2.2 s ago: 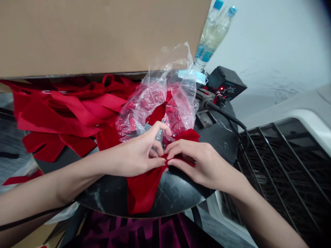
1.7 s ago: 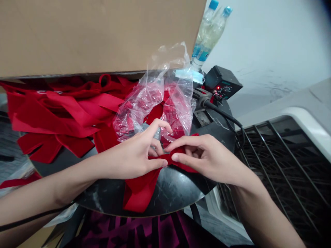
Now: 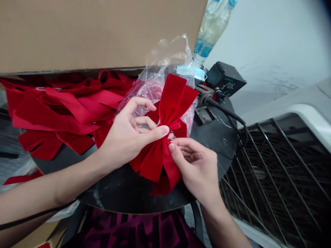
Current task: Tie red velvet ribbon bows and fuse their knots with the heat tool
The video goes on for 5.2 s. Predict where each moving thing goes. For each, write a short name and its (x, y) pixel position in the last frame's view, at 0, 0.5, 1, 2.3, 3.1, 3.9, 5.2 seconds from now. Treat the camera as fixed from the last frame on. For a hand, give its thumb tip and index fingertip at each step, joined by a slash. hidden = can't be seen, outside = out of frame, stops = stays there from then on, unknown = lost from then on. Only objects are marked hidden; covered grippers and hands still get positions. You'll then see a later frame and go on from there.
red velvet ribbon bow: (165, 135) (167, 137) (167, 136) (170, 150) (158, 118) (190, 145) (167, 133)
black soldering iron heat tool: (215, 104) (215, 104) (215, 104) (215, 104) (215, 104) (215, 104) (228, 108)
left hand: (169, 133)/(156, 112) (172, 132)/(158, 113) (172, 131)/(156, 111) (175, 153)/(166, 123) (161, 113)/(162, 90) (199, 141)/(198, 124) (166, 129)/(165, 128)
right hand: (170, 146)/(167, 146) (170, 144)/(166, 150) (173, 153)/(171, 145) (185, 154)/(181, 152) (197, 164)/(194, 164) (235, 144)/(222, 151) (223, 109)/(228, 102)

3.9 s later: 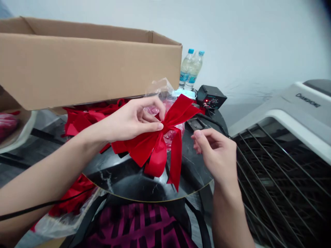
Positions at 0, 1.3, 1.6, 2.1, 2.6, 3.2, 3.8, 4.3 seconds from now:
red velvet ribbon bow: (162, 131) (159, 134) (158, 136) (158, 138) stops
black soldering iron heat tool: (204, 117) (212, 118) (232, 129) (214, 142) (200, 138) (195, 139) stops
left hand: (166, 128)/(165, 120) (158, 131)/(158, 131) (157, 134)/(156, 133) (155, 135)/(158, 134) stops
right hand: (193, 132)/(191, 141) (204, 118)/(207, 112) (221, 124)/(227, 123) (195, 128)/(197, 130) (180, 127)/(180, 130) (172, 131)/(174, 131) (169, 134)/(174, 132) (169, 135)/(173, 131)

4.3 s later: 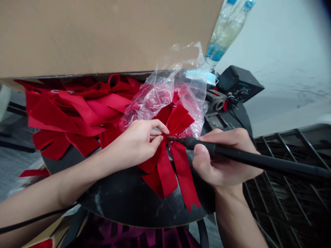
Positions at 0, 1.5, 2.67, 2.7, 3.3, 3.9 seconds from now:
red velvet ribbon bow: (168, 143) (165, 144) (167, 140) (166, 140) (168, 142) (173, 163)
black soldering iron heat tool: (225, 152) (214, 158) (253, 113) (250, 111) (235, 108) (234, 108)
left hand: (163, 140)/(169, 136) (160, 139)/(168, 135) (164, 138)/(167, 134) (164, 138)/(167, 134) (166, 141)/(169, 137) (174, 159)/(175, 154)
right hand: (191, 144)/(199, 140) (187, 149)/(191, 148) (246, 108)/(249, 110) (242, 108)/(245, 108) (220, 109)/(227, 105) (217, 103)/(226, 103)

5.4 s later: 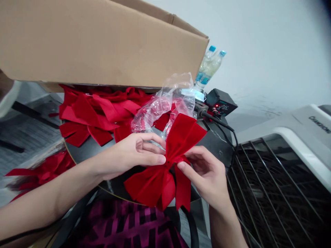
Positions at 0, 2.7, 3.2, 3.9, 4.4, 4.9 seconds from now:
red velvet ribbon bow: (93, 100) (93, 100) (93, 100) (93, 100) (95, 101) (64, 85)
left hand: (168, 161)/(167, 150) (74, 128)/(78, 127) unknown

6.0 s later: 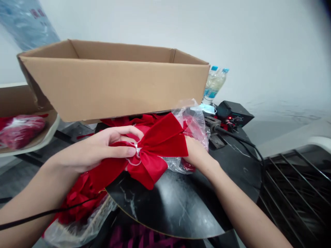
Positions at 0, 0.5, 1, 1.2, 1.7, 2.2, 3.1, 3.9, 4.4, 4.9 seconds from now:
red velvet ribbon bow: (138, 149) (166, 146) (170, 151) (170, 151) (170, 151) (170, 151) (170, 151) (170, 151) (169, 165) (163, 176)
short red velvet strip: hidden hidden (182, 129) (181, 134) (191, 128) (182, 134) (182, 140) (187, 146) (215, 157) (199, 185)
left hand: (139, 151)/(143, 141) (167, 141)/(168, 142) (181, 136)/(177, 121) (179, 134)/(176, 128) (180, 132)/(178, 124) (177, 136)/(180, 132) (175, 143)/(178, 137) (184, 147)/(184, 148) (169, 161)/(172, 162) (165, 186)/(161, 167)

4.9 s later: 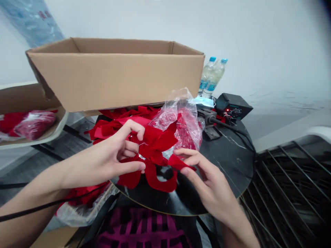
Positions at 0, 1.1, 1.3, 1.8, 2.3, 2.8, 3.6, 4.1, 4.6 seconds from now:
red velvet ribbon bow: (144, 152) (173, 131) (174, 132) (171, 135) stops
short red velvet strip: (179, 164) (198, 140) (188, 138) (180, 138) (182, 136) (182, 138) (178, 138) stops
left hand: (146, 162)/(143, 145) (174, 127)/(170, 131) (176, 130)/(171, 132) (175, 136)/(169, 137) (175, 133)/(171, 131) (174, 132)/(170, 130) (175, 134)/(172, 131) (172, 135)/(166, 131) (173, 137)/(174, 136)
right hand: (184, 168)/(183, 171) (199, 144)/(201, 147) (191, 142)/(189, 147) (173, 141)/(173, 149) (176, 141)/(176, 144) (175, 140)/(176, 145) (177, 142)/(177, 147) (177, 143)/(179, 146) (178, 141)/(181, 143)

